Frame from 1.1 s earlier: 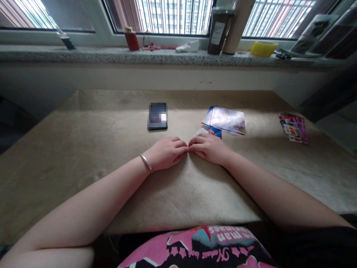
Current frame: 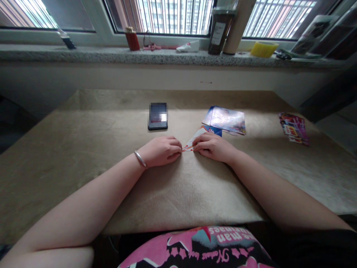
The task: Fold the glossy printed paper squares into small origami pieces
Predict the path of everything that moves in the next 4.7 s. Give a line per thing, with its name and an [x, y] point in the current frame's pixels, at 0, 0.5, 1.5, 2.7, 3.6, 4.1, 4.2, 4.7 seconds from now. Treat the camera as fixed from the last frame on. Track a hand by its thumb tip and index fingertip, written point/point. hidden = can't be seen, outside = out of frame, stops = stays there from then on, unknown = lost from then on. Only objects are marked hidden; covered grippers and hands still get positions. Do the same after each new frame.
left hand: [180, 153]/[181, 155] [182, 154]/[190, 152] [179, 151]/[184, 151] [179, 151]/[187, 150] [179, 151]/[185, 151] [178, 151]/[185, 151] [178, 151]/[185, 151] [175, 151]/[181, 152]
right hand: [198, 150]/[194, 153] [194, 149]/[190, 153] [201, 149]/[196, 152] [198, 149]/[195, 152] [202, 146]/[199, 149] [209, 147]/[205, 151] [210, 147]/[205, 150] [215, 146]/[212, 150]

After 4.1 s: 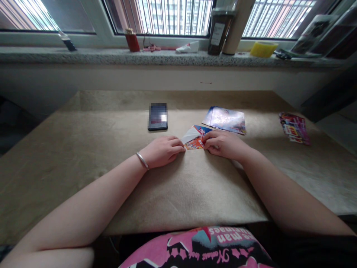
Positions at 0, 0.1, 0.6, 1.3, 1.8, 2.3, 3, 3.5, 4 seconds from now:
glossy blue printed paper square: [196, 138] [196, 139] [196, 138] [195, 138] [196, 139] [195, 139] [190, 140] [190, 143] [191, 147]
left hand: [178, 152]/[186, 152] [178, 152]/[186, 152] [175, 152]/[181, 152] [176, 152]/[181, 152] [173, 153]/[172, 155] [175, 152]/[171, 155] [175, 152]/[181, 147] [185, 162]/[186, 149] [186, 158]/[189, 148]
right hand: [209, 148]/[205, 151] [210, 148]/[206, 151] [215, 147]/[212, 151] [203, 149]/[197, 150] [211, 148]/[208, 151] [213, 147]/[210, 148] [205, 145]/[198, 147] [197, 144]/[195, 137] [196, 147]/[192, 136]

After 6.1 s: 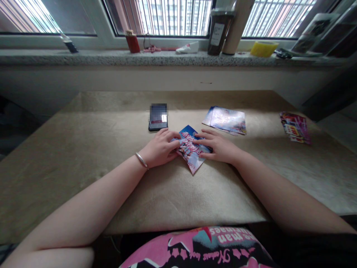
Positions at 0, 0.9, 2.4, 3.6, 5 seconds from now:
glossy blue printed paper square: [191, 149] [192, 147] [188, 139] stops
left hand: [180, 153]/[180, 148] [169, 149]/[169, 149] [174, 145]/[169, 140] [171, 143]/[173, 141] [179, 158]/[185, 151]
right hand: [199, 156]/[193, 142] [213, 153]/[202, 150] [199, 145]/[206, 141] [208, 146]/[208, 144] [201, 153]/[198, 153]

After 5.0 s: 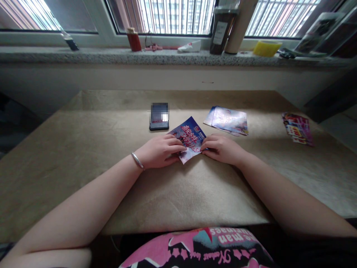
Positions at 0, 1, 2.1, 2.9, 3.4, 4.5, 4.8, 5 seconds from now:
left hand: [181, 158]/[187, 151] [183, 145]/[178, 151] [182, 148]/[182, 147] [183, 151]/[183, 146] [184, 150]/[186, 144] [186, 150]/[191, 144] stops
right hand: [204, 153]/[201, 153] [202, 149]/[199, 150] [199, 148]/[196, 149] [202, 145]/[199, 145] stops

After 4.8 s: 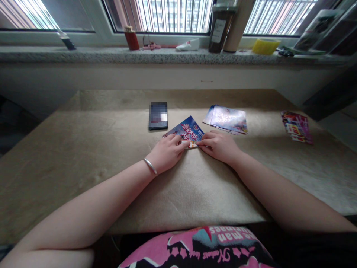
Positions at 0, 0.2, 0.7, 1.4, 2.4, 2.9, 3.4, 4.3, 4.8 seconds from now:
left hand: [186, 149]/[191, 144] [185, 150]/[190, 144] [189, 157]/[192, 144] [190, 161]/[195, 145] stops
right hand: [200, 146]/[197, 147] [200, 146]/[197, 146] [200, 146]/[197, 146] [200, 146]/[198, 146] [201, 148]/[199, 149] [207, 146]/[204, 149] [214, 144]/[211, 147] [221, 143]/[217, 146] [208, 147]/[204, 148]

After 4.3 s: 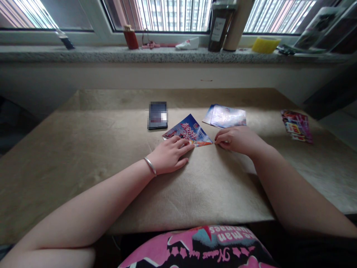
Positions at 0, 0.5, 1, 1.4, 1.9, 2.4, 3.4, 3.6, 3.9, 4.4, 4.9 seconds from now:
left hand: [189, 160]/[195, 146] [189, 160]/[195, 145] [190, 159]/[196, 147] [191, 157]/[195, 147] [185, 156]/[190, 149] [181, 154]/[187, 151] [173, 152]/[176, 155] [173, 153]/[175, 156] [173, 154]/[174, 156] [177, 153]/[182, 153] [175, 153]/[173, 155]
right hand: [220, 142]/[217, 146] [208, 146]/[203, 147] [200, 148]/[194, 149] [199, 147]/[194, 149] [200, 148]/[196, 150] [200, 148]/[197, 150] [200, 148]/[196, 150] [201, 148]/[197, 150] [201, 148]/[197, 151] [198, 150]/[192, 150] [209, 146]/[204, 149]

